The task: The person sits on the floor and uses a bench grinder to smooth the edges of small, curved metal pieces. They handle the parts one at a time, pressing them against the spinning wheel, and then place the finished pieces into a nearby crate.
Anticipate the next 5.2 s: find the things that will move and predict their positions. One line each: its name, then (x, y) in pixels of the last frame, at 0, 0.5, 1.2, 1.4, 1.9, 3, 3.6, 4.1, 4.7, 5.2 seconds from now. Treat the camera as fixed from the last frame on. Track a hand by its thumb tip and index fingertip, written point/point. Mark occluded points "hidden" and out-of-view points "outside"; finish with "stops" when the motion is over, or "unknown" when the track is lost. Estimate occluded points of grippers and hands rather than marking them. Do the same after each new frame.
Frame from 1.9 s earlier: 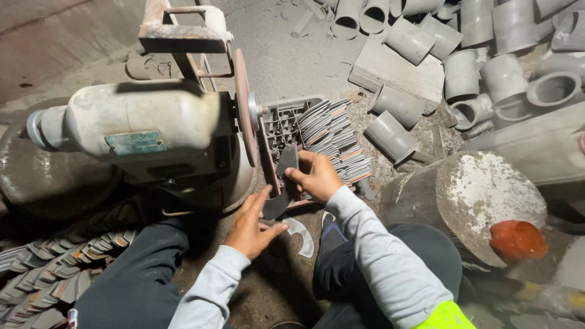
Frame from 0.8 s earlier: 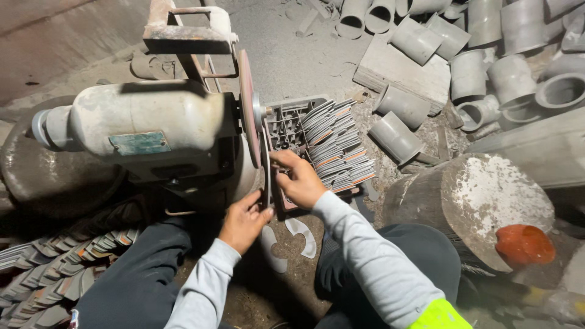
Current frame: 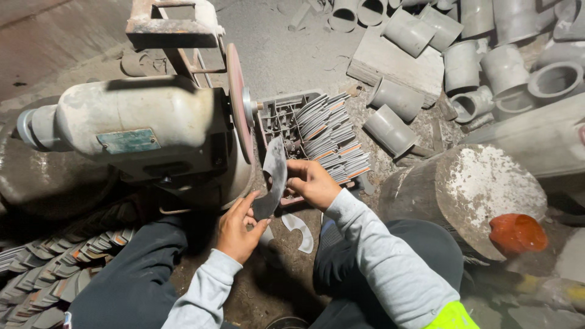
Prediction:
curved grey metal piece: (276, 181) (256, 158) (284, 208) (272, 186) (256, 162) (266, 212) (286, 217) (303, 232) stops
curved grey metal piece: (269, 247) (269, 247) (269, 247) (269, 247) (269, 247) (269, 247) (269, 247) (259, 229) (262, 229) (264, 163)
left hand: (265, 223)/(258, 196) (261, 183)/(265, 178) (287, 240)/(258, 191) (283, 218)/(261, 183) (272, 194)/(272, 177) (256, 235)/(259, 194) (264, 240)/(254, 207) (264, 238)/(253, 209) (273, 231)/(281, 226) (271, 196)/(274, 182)
right hand: (288, 183)/(273, 171) (267, 158)/(255, 132) (299, 187)/(292, 176) (283, 168)/(279, 158) (270, 164)/(255, 137) (291, 209)/(290, 208) (298, 240)/(304, 223) (277, 258)/(279, 245) (299, 186)/(278, 171) (272, 163)/(261, 137)

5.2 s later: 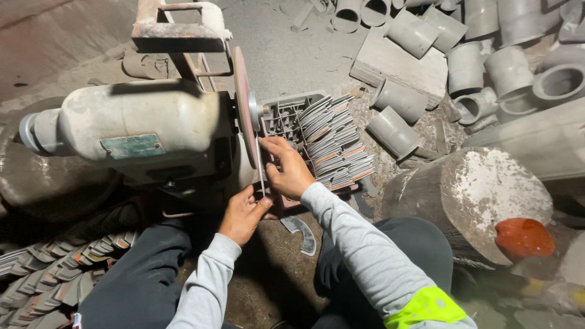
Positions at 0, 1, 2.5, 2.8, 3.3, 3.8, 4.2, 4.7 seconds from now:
curved grey metal piece: (261, 169) (259, 162) (259, 201) (268, 187) (256, 159) (281, 202) (278, 195) (254, 160)
left hand: (270, 199)/(273, 185) (266, 190)/(270, 182) (270, 238)/(266, 214) (272, 221)/(259, 197) (261, 182)/(265, 182) (296, 247)/(281, 234) (286, 235)/(263, 184) (266, 191)/(272, 178)
right hand: (271, 165)/(260, 140) (272, 160)/(258, 133) (286, 211)/(263, 179) (286, 196)/(268, 167) (268, 165)/(255, 132) (291, 215)/(281, 198) (296, 179)/(290, 174) (270, 164)/(256, 137)

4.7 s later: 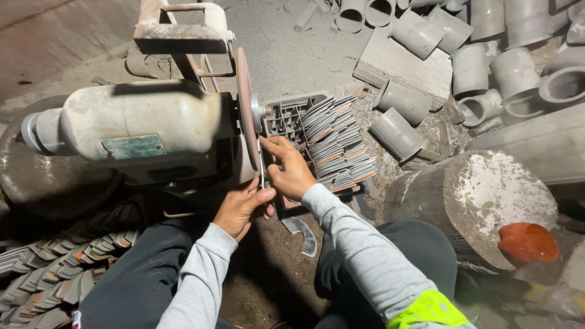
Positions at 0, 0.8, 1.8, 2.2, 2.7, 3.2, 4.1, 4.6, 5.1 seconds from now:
curved grey metal piece: (261, 166) (267, 176) (273, 187) (266, 194) (271, 199) (294, 225) hidden hidden hidden
small stack of curved grey pieces: hidden hidden hidden hidden hidden hidden (294, 228) (264, 224) (267, 227)
left hand: (271, 193)/(277, 180) (280, 220)/(280, 194) (285, 238)/(280, 202) (275, 236)/(280, 211) (252, 235)/(251, 201) (295, 268)/(290, 230) (292, 267)/(286, 236) (247, 208)/(253, 208) (253, 205)/(263, 198)
right hand: (275, 166)/(261, 138) (280, 182)/(267, 164) (287, 187)/(273, 170) (278, 191)/(263, 164) (289, 198)/(292, 200) (303, 225)/(307, 223) (293, 243)/(304, 233) (271, 239)/(276, 229) (276, 241)/(268, 215)

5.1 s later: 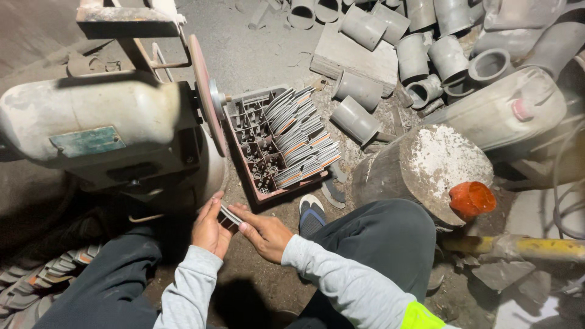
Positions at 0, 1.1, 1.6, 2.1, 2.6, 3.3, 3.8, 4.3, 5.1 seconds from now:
small stack of curved grey pieces: (229, 217) (294, 152) (295, 142) (287, 145) (285, 157) hidden hidden hidden hidden
plastic crate of curved pieces: (278, 143) (278, 143) (278, 143) (278, 143) (271, 140) (280, 135) (297, 140) (301, 147) (308, 149)
left hand: (214, 198)/(224, 191) (263, 218)/(256, 207) (292, 184)/(290, 166) (294, 185)/(281, 161) (262, 193)/(246, 189) (271, 184)/(264, 187) (314, 186)/(312, 183) (251, 173)/(243, 169) (254, 171)/(247, 176)
right hand: (237, 226)/(228, 202) (309, 152)/(300, 143) (316, 139)/(311, 131) (301, 145)/(297, 138) (284, 154)/(283, 154) (311, 184)/(311, 174) (352, 142)/(353, 141) (335, 177)/(354, 173) (335, 174)/(344, 169)

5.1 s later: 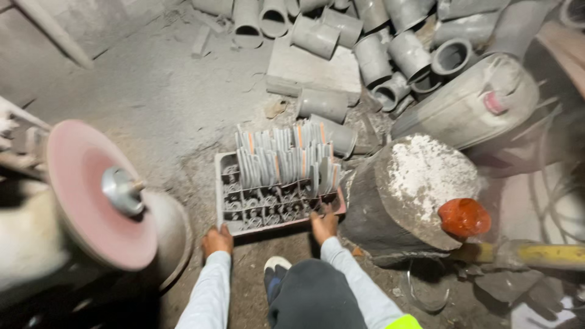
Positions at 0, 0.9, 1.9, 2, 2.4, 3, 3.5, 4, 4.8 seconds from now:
plastic crate of curved pieces: (279, 186) (261, 186) (256, 179) stops
left hand: (223, 224)/(217, 229) (235, 238)/(233, 244) outside outside outside outside outside outside outside
right hand: (311, 210)/(320, 200) (307, 194)/(315, 181) (290, 217)/(285, 193) (265, 238)/(255, 215) (220, 323)/(212, 301) (220, 315)/(211, 288) (222, 309)/(207, 286) stops

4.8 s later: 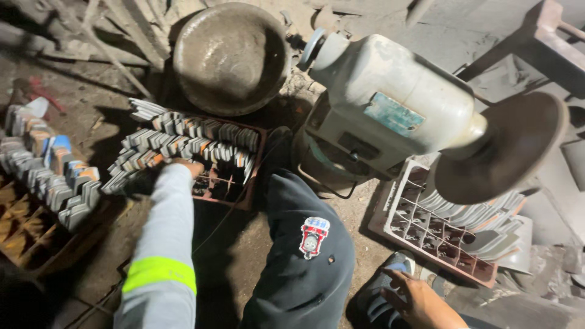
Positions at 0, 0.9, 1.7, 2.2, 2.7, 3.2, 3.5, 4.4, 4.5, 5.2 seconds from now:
thick stack of grey and orange curved pieces: (180, 163) (175, 173) outside (415, 307) (413, 301) (369, 259) (354, 241) (344, 232) (346, 233) (382, 301)
left hand: (198, 168)/(185, 167) (180, 190)/(155, 181) (337, 323)/(386, 315) (402, 259)/(396, 257) (410, 273)/(410, 261) (364, 248)/(346, 220) (379, 318)/(376, 287) (381, 302)/(378, 272) (378, 298)/(377, 272) (394, 271)/(402, 249)
right hand: (386, 294)/(384, 268) (376, 263)/(372, 247) outside outside/(376, 313) (378, 326)/(377, 313) (354, 291)/(368, 265) (338, 269)/(346, 260) (343, 270)/(347, 265) (345, 272)/(348, 268) (406, 263)/(411, 252)

